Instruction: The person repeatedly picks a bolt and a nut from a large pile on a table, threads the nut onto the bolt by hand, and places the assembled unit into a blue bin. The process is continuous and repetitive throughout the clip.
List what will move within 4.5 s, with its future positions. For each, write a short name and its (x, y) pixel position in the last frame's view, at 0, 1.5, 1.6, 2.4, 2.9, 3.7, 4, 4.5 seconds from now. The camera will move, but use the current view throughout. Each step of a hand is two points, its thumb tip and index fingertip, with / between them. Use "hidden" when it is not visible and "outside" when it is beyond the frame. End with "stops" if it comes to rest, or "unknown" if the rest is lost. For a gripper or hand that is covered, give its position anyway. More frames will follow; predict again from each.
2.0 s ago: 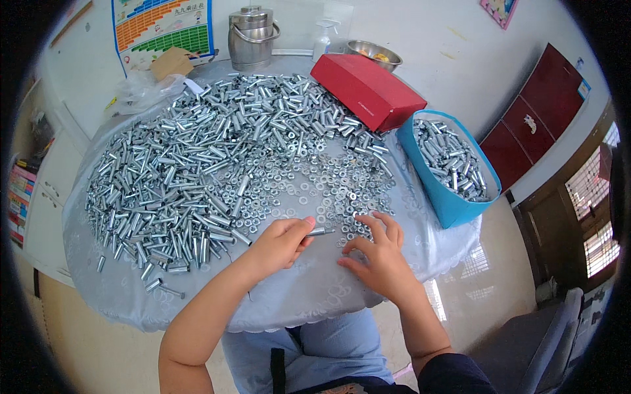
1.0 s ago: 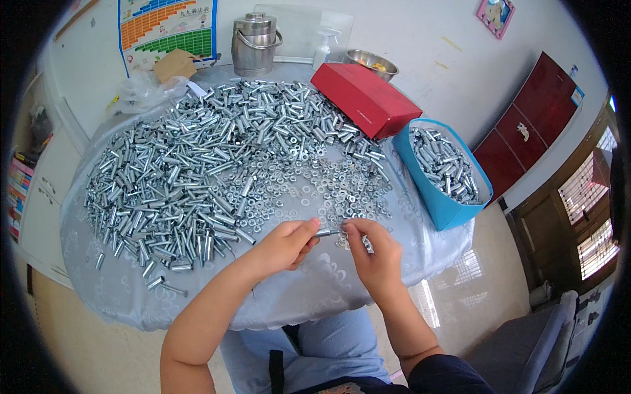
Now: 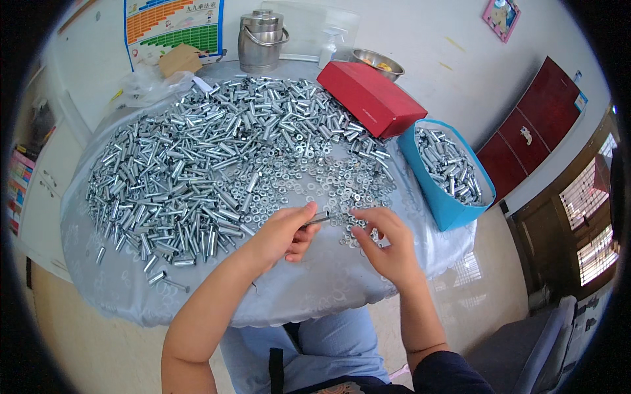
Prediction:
steel bolt with sleeve: (317, 218) (325, 223) (326, 223) (315, 211) (308, 204) (320, 220) (322, 229) (295, 205)
small steel washer: (329, 215) (335, 221) (336, 221) (325, 208) (317, 201) (329, 220) hidden hidden
left hand: (314, 202)/(307, 234) (320, 208)/(313, 238) (320, 208)/(313, 239) (310, 195)/(303, 228) (301, 186)/(297, 220) (316, 203)/(308, 233) (321, 211)/(307, 243) (285, 187)/(285, 220)
right hand: (356, 233)/(354, 218) (339, 232)/(343, 220) (339, 233)/(343, 220) (363, 239)/(364, 232) (365, 235)/(360, 230) (341, 229)/(344, 213) (335, 237)/(339, 229) (303, 212)/(313, 216)

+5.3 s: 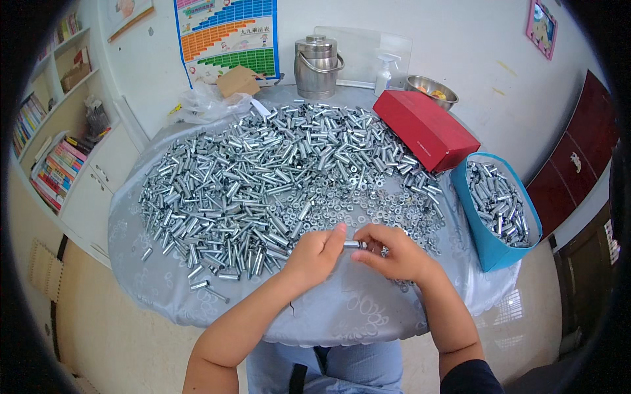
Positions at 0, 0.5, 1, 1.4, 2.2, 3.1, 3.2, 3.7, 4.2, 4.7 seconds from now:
left hand: (345, 228)/(334, 255) (345, 230)/(335, 256) (345, 228)/(335, 254) (349, 232)/(337, 255) (355, 240)/(343, 249) (338, 223)/(331, 236) (335, 219)/(330, 234) (295, 194)/(294, 203) (261, 195)/(262, 194) (260, 200)/(260, 190)
right hand: (357, 253)/(361, 246) (359, 249)/(359, 246) (359, 255)/(362, 253) (361, 247)/(365, 255) (363, 232)/(370, 264) (452, 178)/(448, 187) (447, 182)/(445, 190) (423, 201)/(427, 202) (439, 209)/(443, 205) (426, 202)/(430, 195)

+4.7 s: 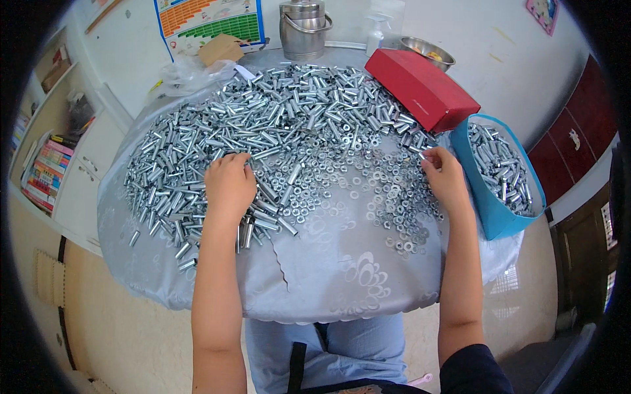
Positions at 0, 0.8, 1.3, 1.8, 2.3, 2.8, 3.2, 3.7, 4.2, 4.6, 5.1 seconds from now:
steel bolt: hidden hidden hidden (331, 175) (343, 189) (360, 190) (355, 191) (346, 193) (351, 195) stops
steel sleeve tube: (423, 158) (403, 164) (373, 179) (360, 183) (354, 190) (362, 187) (354, 192) (345, 194) (349, 196) stops
left hand: (245, 167)/(245, 157) (257, 166)/(254, 163) (263, 149)/(259, 144) (315, 168)/(319, 166) (340, 188)/(347, 186) (348, 194)/(357, 192) (346, 179)/(348, 208) (338, 174)/(327, 215) (342, 182)/(332, 217) (346, 185)/(332, 219) (344, 183)/(338, 218)
right hand: (425, 163)/(428, 156) (404, 171)/(405, 160) (378, 182)/(379, 174) (366, 193)/(365, 182) (364, 195)/(361, 183) (374, 172)/(368, 169) (365, 188)/(364, 185) (398, 214)/(395, 206) (396, 251)/(399, 234) (391, 247)/(398, 237) (389, 236)/(393, 234)

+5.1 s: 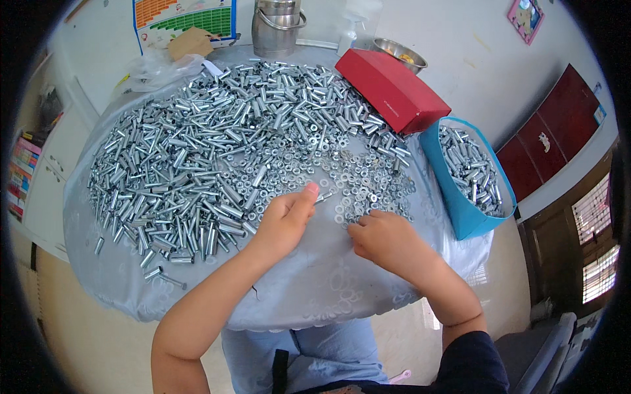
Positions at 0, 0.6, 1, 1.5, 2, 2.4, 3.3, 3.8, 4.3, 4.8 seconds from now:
steel bolt: (321, 198) (322, 197) (323, 199) (322, 200) (327, 207) (326, 210) (309, 217) (312, 217) (316, 222) (320, 223)
steel sleeve tube: (319, 199) (320, 198) (322, 199) (321, 200) (326, 207) (325, 210) (308, 217) (310, 218) (314, 222) (318, 222)
small steel washer: hidden (335, 190) (330, 194) (331, 196) (335, 204) (336, 208) (319, 216) (320, 215) (322, 221) (326, 223)
steel hex nut: hidden hidden hidden hidden hidden hidden hidden hidden (351, 212) (337, 221)
left hand: (312, 185)/(306, 222) (312, 182)/(299, 220) (314, 184)/(300, 220) (313, 185)/(307, 224) (319, 191)/(308, 228) (321, 193)/(311, 231) (312, 190)/(289, 226) (314, 197)/(285, 232) (316, 203)/(290, 234) (316, 201)/(297, 234)
right hand: (358, 239)/(363, 237) (337, 187)/(341, 188) (337, 198)/(340, 194) (343, 204)/(343, 198) (349, 209)/(348, 204) (348, 213)/(348, 203) (325, 224)/(330, 211) (374, 259)/(373, 239) (355, 229)/(353, 211) (341, 230)/(341, 213)

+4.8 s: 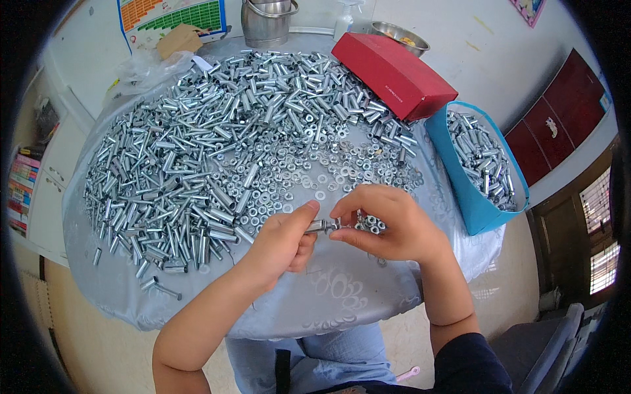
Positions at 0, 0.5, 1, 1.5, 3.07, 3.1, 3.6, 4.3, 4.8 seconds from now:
steel bolt: (317, 226) (320, 228) (304, 208) (306, 212) (311, 217) (312, 217) (316, 221) hidden hidden
steel sleeve tube: (315, 226) (320, 228) (303, 208) (304, 212) (309, 217) (310, 217) (314, 222) hidden hidden
small steel washer: (324, 226) (318, 216) (311, 207) hidden (317, 217) (317, 217) hidden hidden hidden
steel hex nut: (335, 225) (327, 216) (317, 207) (316, 210) (322, 218) (322, 218) (326, 220) hidden hidden
left hand: (312, 202)/(292, 239) (311, 203)/(299, 248) (293, 185)/(289, 234) (295, 186)/(290, 234) (300, 191)/(296, 238) (300, 191)/(295, 238) (306, 197)/(298, 243) (285, 179)/(295, 214) (260, 166)/(276, 194)
right hand: (340, 234)/(339, 216) (332, 226)/(339, 235) (348, 227)/(331, 208) (344, 230)/(328, 210) (339, 240)/(333, 215) (339, 241)/(333, 216) (329, 230)/(330, 218) (481, 124)/(464, 130) (419, 145)/(413, 138)

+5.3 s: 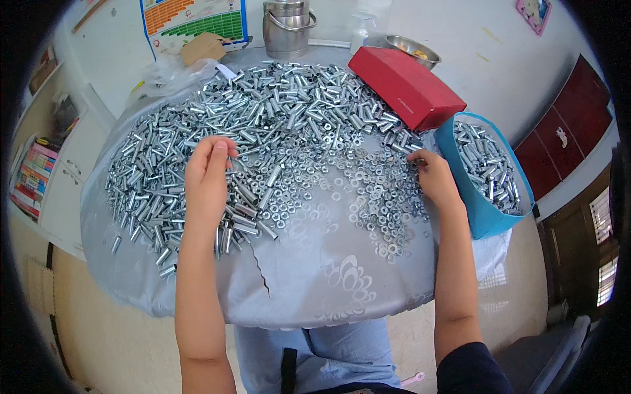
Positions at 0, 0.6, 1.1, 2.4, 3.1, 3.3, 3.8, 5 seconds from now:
steel bolt: hidden (224, 179) (230, 146) (325, 204) (324, 217) (328, 213) hidden (323, 202)
steel sleeve tube: hidden (421, 163) (394, 157) (338, 202) (327, 215) (328, 213) hidden (318, 205)
left hand: (220, 142)/(230, 146) (222, 184)/(226, 176) (227, 151)/(228, 143) (324, 195)/(326, 197) (309, 175)/(342, 197) (316, 181)/(346, 202) (332, 193)/(338, 209) (320, 188)/(314, 219)
right hand: (426, 167)/(413, 158) (421, 167)/(418, 157) (397, 167)/(393, 154) (351, 206)/(344, 193) (333, 220)/(332, 197) (327, 228)/(327, 208) (340, 209)/(338, 201) (391, 262)/(384, 247)

